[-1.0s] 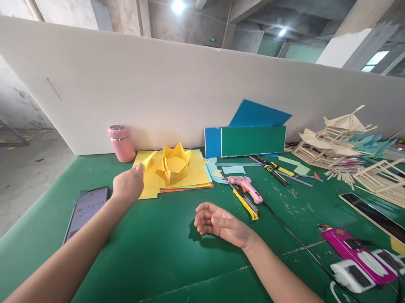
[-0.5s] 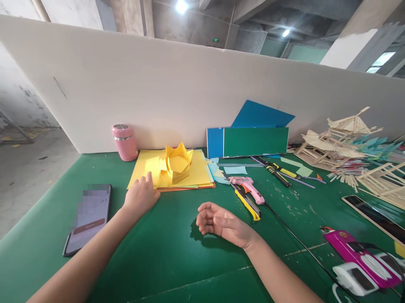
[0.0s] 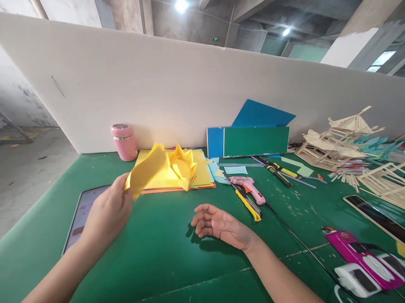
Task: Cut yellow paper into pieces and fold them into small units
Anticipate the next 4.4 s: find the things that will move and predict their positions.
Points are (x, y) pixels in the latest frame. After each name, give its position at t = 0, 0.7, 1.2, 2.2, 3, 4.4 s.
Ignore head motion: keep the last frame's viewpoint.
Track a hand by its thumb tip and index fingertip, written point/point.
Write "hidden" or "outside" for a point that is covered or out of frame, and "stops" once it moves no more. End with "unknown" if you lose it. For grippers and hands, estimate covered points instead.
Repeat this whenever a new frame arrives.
stack of yellow paper strips: (147, 169) (185, 223) (185, 221) (184, 216) (184, 216) (189, 214)
yellow origami crown: (182, 167) (182, 167) (182, 167) (179, 177) (185, 165) (171, 162)
left hand: (130, 188)/(137, 182) (168, 226)/(165, 208) (158, 196)/(162, 179) (165, 184)/(160, 182) (167, 170)/(159, 169) (179, 224)/(179, 208)
right hand: (212, 223)/(197, 211) (199, 223)/(198, 198) (200, 217)/(200, 203) (194, 190)/(198, 187) (204, 173)/(210, 173) (201, 221)/(196, 196)

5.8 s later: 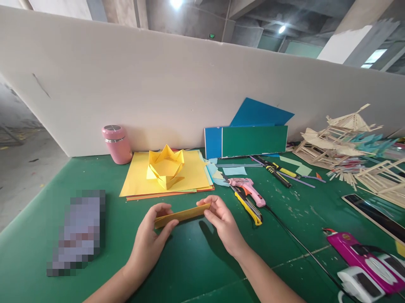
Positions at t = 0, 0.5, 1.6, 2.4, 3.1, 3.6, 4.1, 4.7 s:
stack of yellow paper strips: (183, 215) (184, 217) (184, 217) (176, 228) (176, 242) (175, 236) (174, 231) (176, 231)
left hand: (172, 217)/(168, 210) (169, 216)/(165, 206) (170, 215)/(163, 203) (180, 213)/(179, 217) (181, 220)/(184, 218) (181, 215)/(186, 221) (181, 220)/(191, 222) (186, 223)/(195, 221)
right hand: (204, 208)/(204, 205) (206, 204)/(198, 206) (198, 219)/(195, 217) (190, 228)/(191, 220) (188, 242)/(174, 249) (185, 248)/(177, 252) (186, 234)/(197, 249) (186, 235)/(202, 244)

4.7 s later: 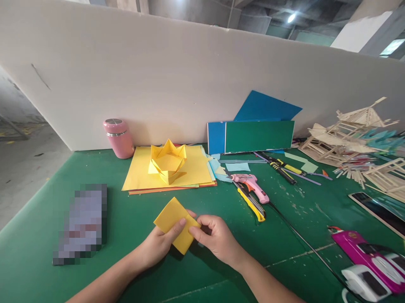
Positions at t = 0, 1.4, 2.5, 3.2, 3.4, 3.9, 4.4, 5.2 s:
stack of yellow paper strips: (177, 225) (178, 222) (178, 223) (181, 211) (180, 211) (181, 210) (185, 207) (190, 214)
left hand: (187, 217)/(196, 215) (189, 219)/(192, 213) (188, 215)/(190, 211) (200, 229)/(196, 223) (201, 231)/(197, 226) (196, 229)/(192, 227) (181, 207)/(180, 209) (186, 216)/(178, 218)
right hand: (188, 229)/(203, 238) (191, 226)/(200, 236) (190, 219)/(199, 230) (190, 223)/(196, 230) (190, 223)/(196, 231) (190, 223)/(197, 228) (193, 219)/(201, 223) (199, 212)/(202, 222)

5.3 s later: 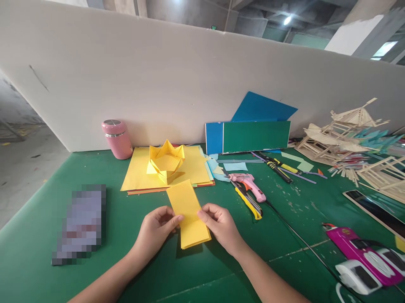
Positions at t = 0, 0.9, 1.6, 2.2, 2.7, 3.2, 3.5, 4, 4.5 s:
stack of yellow paper strips: (188, 214) (206, 184) stops
yellow utility knife: (249, 200) (249, 200) (243, 192) (247, 187) (245, 197) (239, 190) (240, 192) (214, 213) (208, 212)
yellow paper piece: hidden (185, 204) (176, 208) (175, 211) (175, 210) (176, 211) (175, 210) (174, 213) (175, 214)
left hand: (184, 216)/(175, 222) (178, 213)/(175, 215) (169, 218)/(170, 221) (171, 218)/(162, 229) (170, 217)/(163, 226) (171, 218)/(163, 226) (170, 221)/(163, 224) (170, 222)/(170, 218) (170, 222)/(171, 223)
right hand: (197, 211)/(200, 220) (230, 187)/(228, 187) (242, 199)/(245, 198) (248, 195)/(246, 186) (253, 203)/(246, 196) (250, 195)/(248, 189) (246, 202)/(238, 187) (229, 219)/(214, 211) (213, 219)/(205, 219)

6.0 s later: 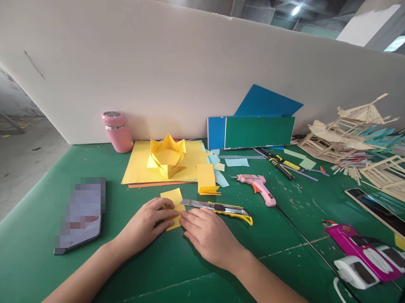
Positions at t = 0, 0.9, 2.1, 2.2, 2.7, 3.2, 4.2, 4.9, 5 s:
yellow utility knife: (220, 209) (220, 209) (205, 214) (204, 216) (203, 218) (201, 220) (196, 226) (207, 226) (207, 226)
yellow paper piece: (173, 205) (173, 205) (174, 209) (174, 209) (174, 209) (174, 210) (174, 210) (168, 209) (166, 210)
left hand: (172, 216)/(180, 219) (171, 215)/(179, 220) (172, 216)/(174, 218) (170, 213)/(174, 217) (169, 213)/(174, 217) (169, 213)/(173, 217) (169, 213)/(176, 215) (168, 205)/(175, 197) (165, 204)/(172, 198)
right hand: (184, 230)/(175, 222) (172, 242)/(167, 231) (210, 214)/(198, 209) (209, 215)/(197, 211) (207, 219)/(195, 213) (205, 220)/(193, 218) (201, 230)/(191, 227) (178, 251)/(175, 232) (182, 242)/(180, 225)

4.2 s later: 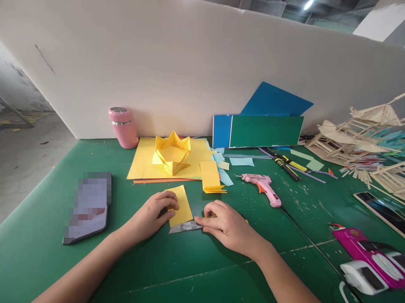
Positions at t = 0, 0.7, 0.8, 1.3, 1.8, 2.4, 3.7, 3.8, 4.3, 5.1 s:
yellow utility knife: (199, 223) (211, 223) stops
yellow paper piece: (180, 205) (174, 204) (172, 205) (141, 199) stops
yellow paper piece: hidden hidden hidden hidden hidden (179, 207) (186, 203) (186, 203) (185, 206) (192, 207)
left hand: (173, 209)/(179, 211) (172, 201)/(179, 194) (169, 200)/(176, 195) (169, 203)/(179, 194) (186, 224)/(195, 207) (180, 225)/(177, 186) (187, 211)/(173, 179) (187, 210)/(172, 178) (187, 208)/(170, 180) (198, 222)/(188, 195)
right hand: (204, 227)/(194, 223) (182, 246)/(179, 227) (186, 238)/(184, 221) (229, 192)/(217, 179) (224, 191)/(222, 197) (203, 217)/(190, 219) (202, 210)/(204, 205) (201, 210)/(204, 206) (202, 210)/(203, 204) (203, 207)/(205, 220)

